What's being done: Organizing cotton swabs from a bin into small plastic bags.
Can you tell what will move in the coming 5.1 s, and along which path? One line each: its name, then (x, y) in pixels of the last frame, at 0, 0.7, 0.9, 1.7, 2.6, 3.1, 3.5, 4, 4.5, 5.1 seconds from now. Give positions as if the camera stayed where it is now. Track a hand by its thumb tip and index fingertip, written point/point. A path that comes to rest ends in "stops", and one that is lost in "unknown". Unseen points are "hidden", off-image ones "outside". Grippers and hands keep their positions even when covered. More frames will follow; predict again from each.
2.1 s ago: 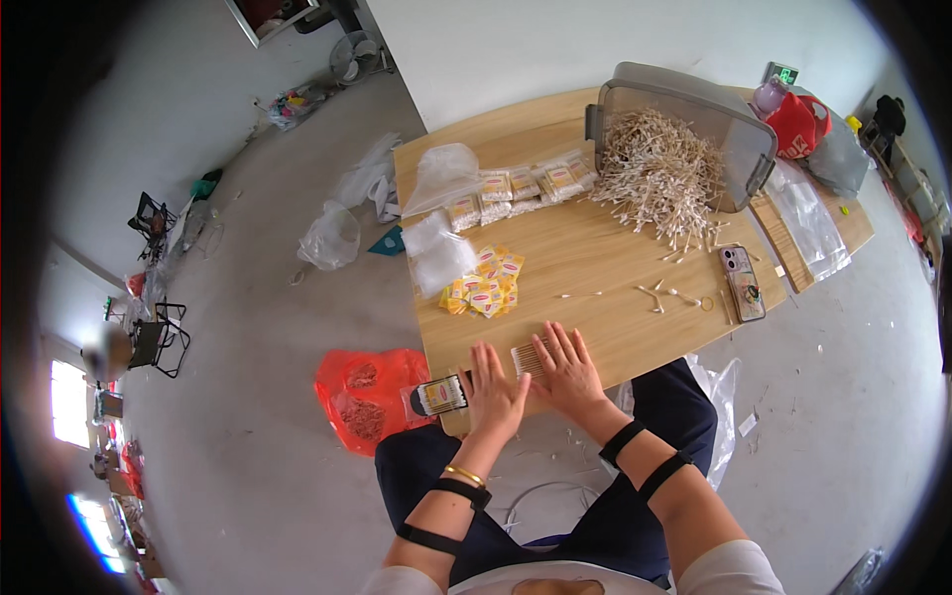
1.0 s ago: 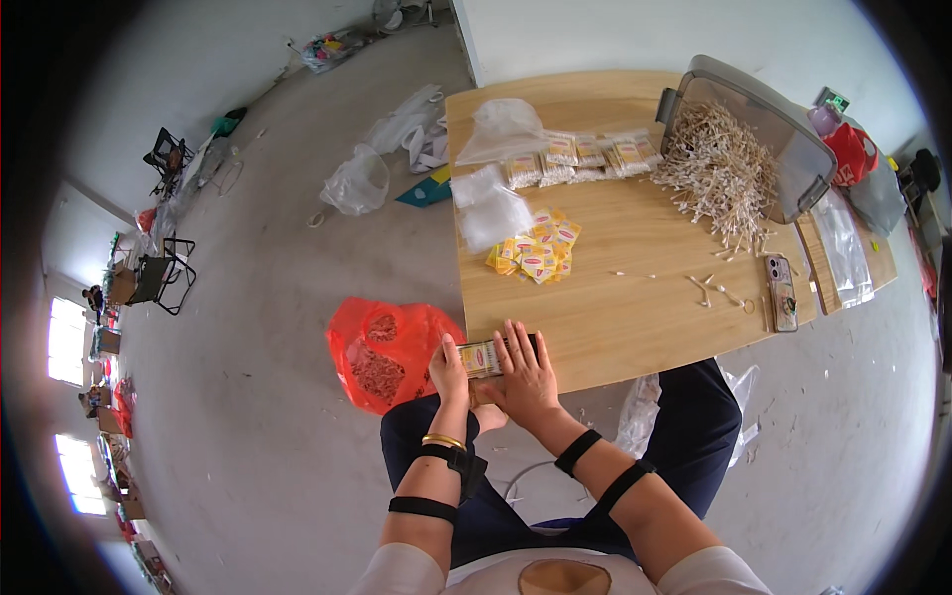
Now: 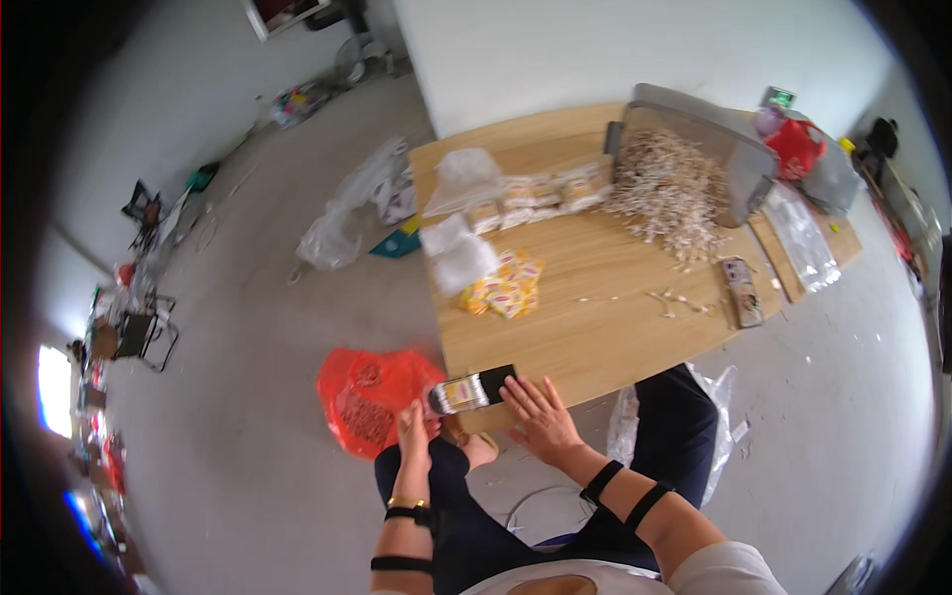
bunch of wooden cotton swabs: hidden hidden hidden (678, 242) (584, 321) (582, 322) (568, 330) (573, 339) stops
left hand: (415, 399)/(427, 410) (540, 426)/(519, 387) (532, 424)/(517, 386) (550, 375)/(550, 344) (557, 372)/(557, 342) (564, 372)/(557, 345) (566, 374)/(557, 344) (567, 377)/(561, 337) (557, 375)/(556, 336) (560, 373)/(559, 335)
right hand: (510, 431)/(507, 386) (528, 424)/(517, 396) (546, 398)/(538, 385) (658, 234)/(680, 244) (587, 338)/(593, 318) (597, 330)/(598, 311) (577, 338)/(575, 317) (579, 322)/(578, 314) (625, 270)/(636, 258) (643, 286)/(643, 273)

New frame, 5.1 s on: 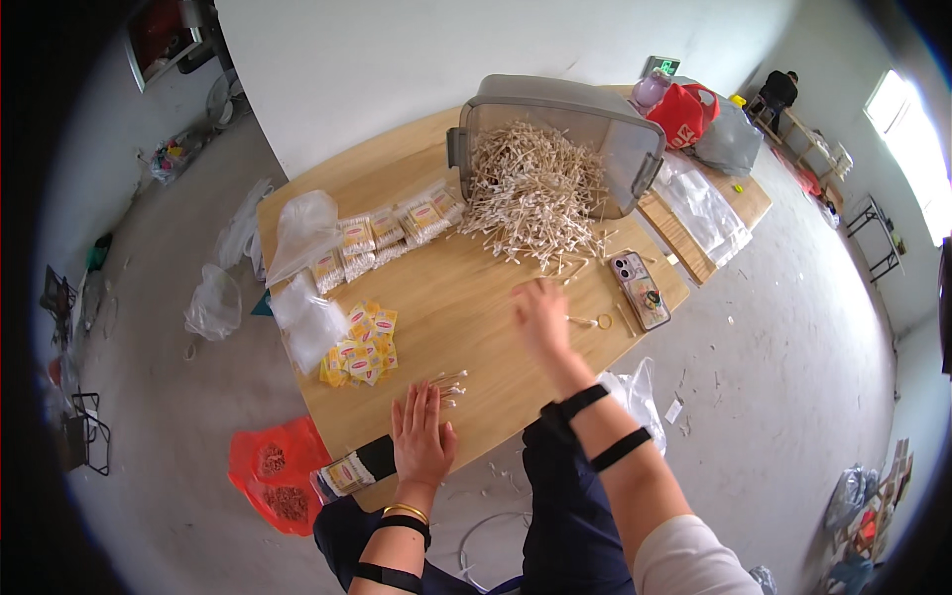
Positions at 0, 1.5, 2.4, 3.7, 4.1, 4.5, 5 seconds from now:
bunch of wooden cotton swabs: (445, 388) (444, 388) (431, 383) (426, 380) (429, 374) stops
left hand: (446, 427)/(434, 388) (453, 426)/(430, 383) (462, 408)/(426, 366) (457, 412)/(419, 373) (453, 400)/(414, 364) (454, 407)/(421, 369) (454, 397)/(420, 359)
right hand: (519, 309)/(516, 295) (446, 376)/(437, 371) (475, 369)/(470, 351) unknown

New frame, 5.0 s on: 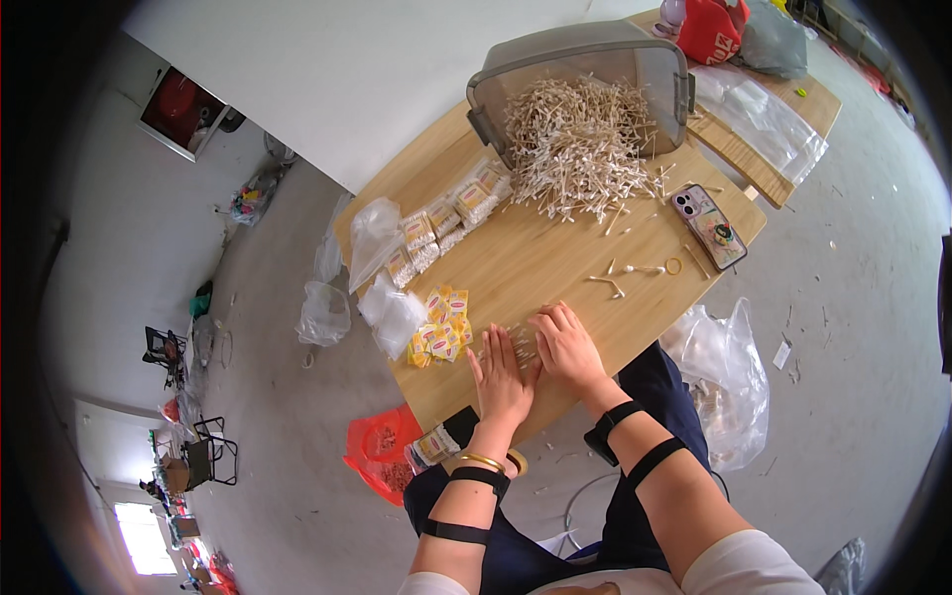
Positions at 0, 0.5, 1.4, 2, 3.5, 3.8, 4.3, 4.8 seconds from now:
bunch of wooden cotton swabs: (512, 347) (513, 348) (507, 360) (511, 353) (508, 362) stops
right hand: (540, 336)/(535, 320) (539, 336)/(535, 320) (512, 381)/(513, 329) (541, 352)/(543, 312) (545, 351)/(541, 315) (527, 384)/(519, 335) (511, 384)/(506, 340) (510, 384)/(504, 340)

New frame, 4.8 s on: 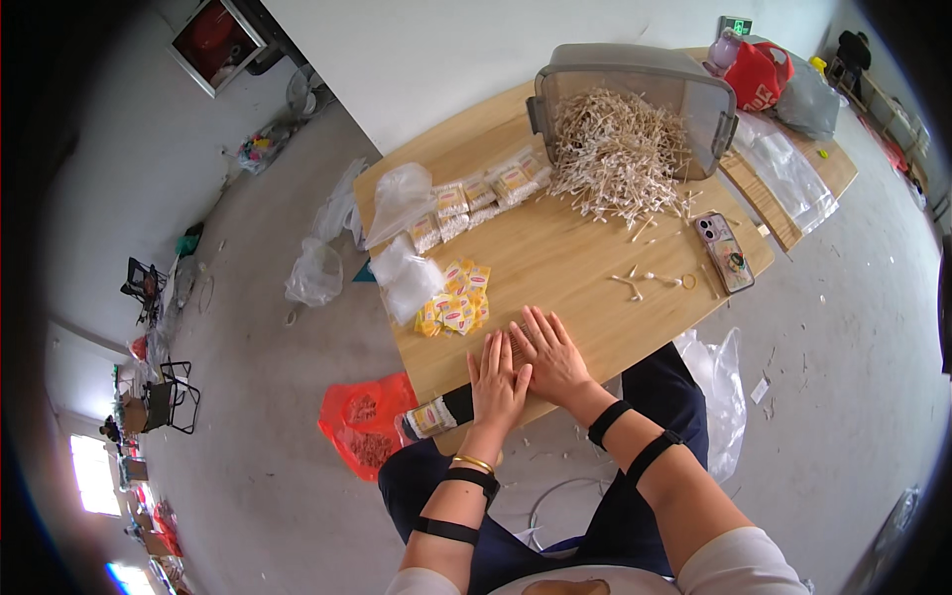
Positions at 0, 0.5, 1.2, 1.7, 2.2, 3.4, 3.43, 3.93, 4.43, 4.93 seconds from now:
small clear plastic bag with yellow label: (427, 419) (427, 419) (442, 414) (437, 413) (435, 416) (410, 429) (412, 428) (421, 421) (412, 424) (345, 476)
bunch of wooden cotton swabs: (513, 350) (512, 350) (468, 401) (459, 404) (460, 405) hidden hidden hidden hidden hidden
left hand: (530, 365)/(503, 333) (398, 406)/(387, 401) (410, 401)/(430, 404) (405, 399)/(425, 408) (406, 404)/(422, 417) (432, 415)/(429, 411) (429, 418)/(427, 412) (432, 411)/(432, 409) (422, 416)/(428, 415) (361, 472)/(375, 443)
right hand: (515, 367)/(516, 323) (514, 372)/(515, 324) (477, 417)/(466, 379) (447, 438)/(453, 384) (456, 436)/(460, 379) (445, 424)/(443, 400) (440, 426)/(438, 404) (468, 413)/(457, 408) (451, 422)/(443, 409) (388, 447)/(390, 439)

